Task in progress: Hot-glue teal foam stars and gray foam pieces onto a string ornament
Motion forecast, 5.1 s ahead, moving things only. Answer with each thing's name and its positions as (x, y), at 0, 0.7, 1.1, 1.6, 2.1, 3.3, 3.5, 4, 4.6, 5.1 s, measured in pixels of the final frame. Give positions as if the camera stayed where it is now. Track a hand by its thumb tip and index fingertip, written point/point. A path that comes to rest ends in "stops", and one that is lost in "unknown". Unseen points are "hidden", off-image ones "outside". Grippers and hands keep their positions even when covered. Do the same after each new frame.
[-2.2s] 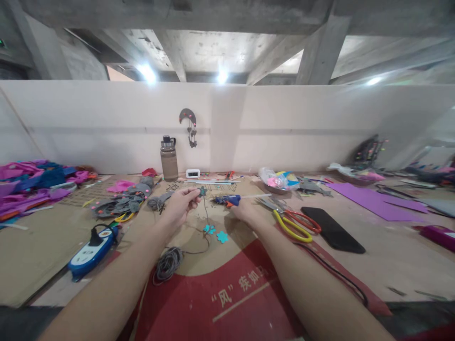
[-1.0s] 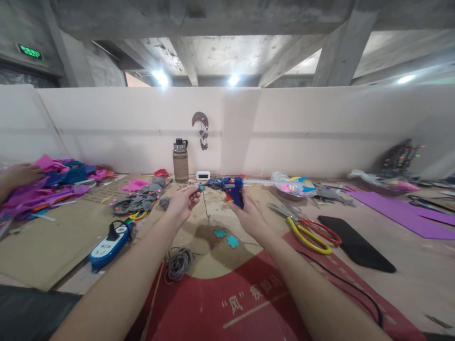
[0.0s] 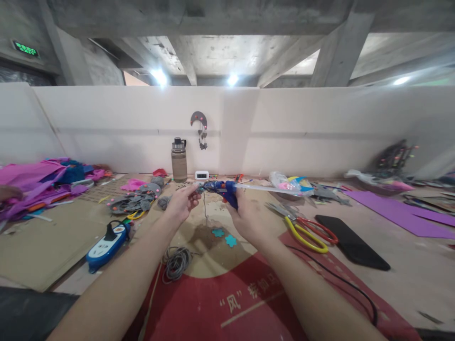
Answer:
blue hot glue gun: (228, 190) (225, 193) (235, 184) (246, 189) (246, 198) (241, 195) stops
gray and teal foam star on string: (200, 189) (199, 189) (199, 188) (200, 189) (204, 190) (217, 195) (203, 184) (174, 180) (170, 182) (157, 166)
bundle of gray string: (176, 262) (176, 262) (176, 262) (176, 262) (176, 262) (176, 262) (176, 262) (188, 252) (197, 241) (196, 251)
left hand: (198, 186)/(198, 187) (197, 186)/(196, 188) (197, 187)/(196, 188) (200, 187)/(197, 192) (204, 188)/(201, 192) (215, 194)/(213, 195) (200, 185)/(199, 187) (172, 180)/(174, 179) (167, 181)/(168, 180) (155, 169)/(157, 166)
right hand: (230, 203)/(226, 190) (230, 205)/(223, 193) (232, 200)/(232, 185) (239, 201)/(243, 195) (241, 206)/(242, 204) (220, 202)/(219, 206) (222, 200)/(219, 204) (255, 185)/(247, 185) (249, 193)/(241, 182) (209, 243)/(193, 237)

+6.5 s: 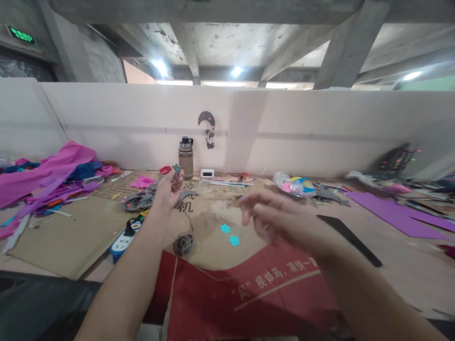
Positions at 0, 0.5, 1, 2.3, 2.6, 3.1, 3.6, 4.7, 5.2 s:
blue hot glue gun: (253, 199) (252, 199) (257, 192) (245, 195) (246, 194) (247, 194) (247, 194) (263, 205) (263, 205)
gray and teal foam star on string: (176, 170) (205, 181) (211, 183) (218, 188) (218, 189) (217, 188) (216, 187) (219, 192) (222, 195)
left hand: (175, 171)/(177, 170) (204, 181)/(202, 183) (209, 185)/(207, 186) (217, 190)/(214, 192) (217, 190)/(215, 193) (217, 189)/(214, 193) (214, 189)/(211, 191) (219, 192)/(215, 191) (222, 196)/(219, 195)
right hand: (254, 210)/(243, 208) (253, 203)/(257, 202) (254, 203)/(252, 202) (242, 207)/(238, 202) (243, 206)/(239, 200) (243, 206)/(240, 202) (242, 206)/(239, 202) (219, 201)/(224, 193) (229, 194)/(227, 196)

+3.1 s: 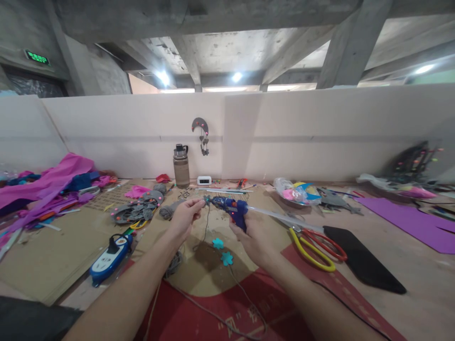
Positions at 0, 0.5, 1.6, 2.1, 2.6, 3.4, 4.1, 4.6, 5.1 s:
blue hot glue gun: (236, 208) (237, 208) (255, 220) stops
gray and teal foam star on string: (207, 200) (206, 199) (209, 204) (212, 207) (214, 209) (216, 213) (211, 213) stops
left hand: (206, 202)/(204, 205) (204, 201)/(202, 203) (208, 204)/(205, 203) (212, 209)/(210, 207) (214, 210)/(214, 210) (217, 213)/(217, 213) (216, 215)/(215, 216) (211, 210)/(210, 210) (214, 212)/(213, 212)
right hand: (233, 221)/(230, 216) (232, 221)/(230, 216) (209, 214)/(216, 205) (219, 207)/(218, 209) (219, 207)/(217, 209) (220, 205)/(220, 209) (214, 209)/(215, 214) (215, 212)/(217, 214) (218, 208)/(219, 209)

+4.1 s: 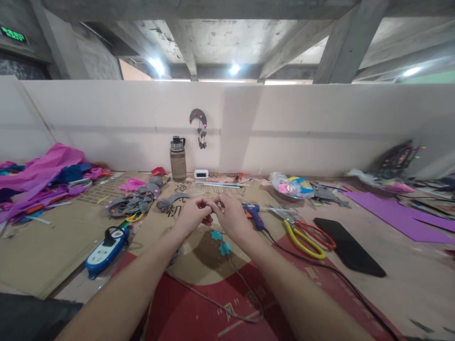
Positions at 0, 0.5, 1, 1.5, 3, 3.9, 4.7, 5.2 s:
blue hot glue gun: (252, 211) (252, 211) (252, 211) (252, 211) (243, 192) (222, 197) (224, 196) (239, 201)
gray and teal foam star on string: (210, 206) (209, 201) (211, 203) (215, 208) (187, 187) (196, 190) stops
left hand: (214, 208)/(213, 209) (209, 202)/(208, 202) (213, 204)/(211, 205) (217, 210)/(217, 209) (186, 186)/(183, 188) (197, 190)/(194, 194) (198, 190)/(194, 192) (196, 189)/(193, 188)
right hand: (212, 202)/(214, 207) (214, 204)/(216, 207) (216, 201)/(218, 202) (219, 206)/(218, 208) (242, 203)/(240, 202) (221, 208)/(219, 202) (221, 208)/(219, 201) (237, 209)/(240, 209)

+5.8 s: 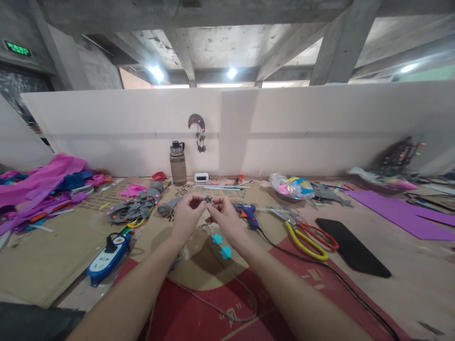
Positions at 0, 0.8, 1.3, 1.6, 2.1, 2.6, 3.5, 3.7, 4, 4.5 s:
gray and teal foam star on string: (208, 200) (214, 203) (213, 203) (214, 204) (216, 207) (215, 208) (212, 204) (213, 204) (219, 206) (215, 211)
left hand: (206, 202)/(205, 200) (215, 207)/(213, 202) (213, 203)/(212, 203) (213, 204)/(213, 203) (216, 208)/(215, 205) (216, 207)/(214, 208) (212, 204)/(211, 205) (213, 205)/(212, 206) (216, 206)/(219, 207) (217, 213)/(214, 215)
right hand: (209, 206)/(213, 202) (220, 200)/(219, 206) (219, 202)/(217, 203) (219, 203)/(218, 205) (220, 200)/(220, 206) (218, 202)/(219, 208) (214, 205)/(218, 211) (216, 205)/(218, 204) (223, 204)/(225, 208) (219, 212)/(218, 212)

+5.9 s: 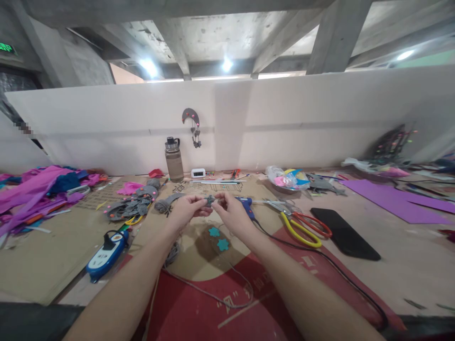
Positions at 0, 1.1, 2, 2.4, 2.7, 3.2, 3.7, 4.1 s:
blue hot glue gun: (246, 205) (235, 188) (218, 191) (216, 192) (218, 191) (217, 192) (215, 193) (213, 196)
gray and teal foam star on string: (210, 201) (190, 186) stops
left hand: (209, 200)/(208, 201) (188, 188)/(187, 189) (190, 189)/(190, 192) stops
right hand: (214, 203)/(214, 199) (236, 200)/(235, 196) (218, 203)/(216, 200) (217, 204)/(215, 199) (218, 204)/(217, 202) (217, 203)/(216, 200) (218, 205)/(214, 197) (217, 205)/(213, 198)

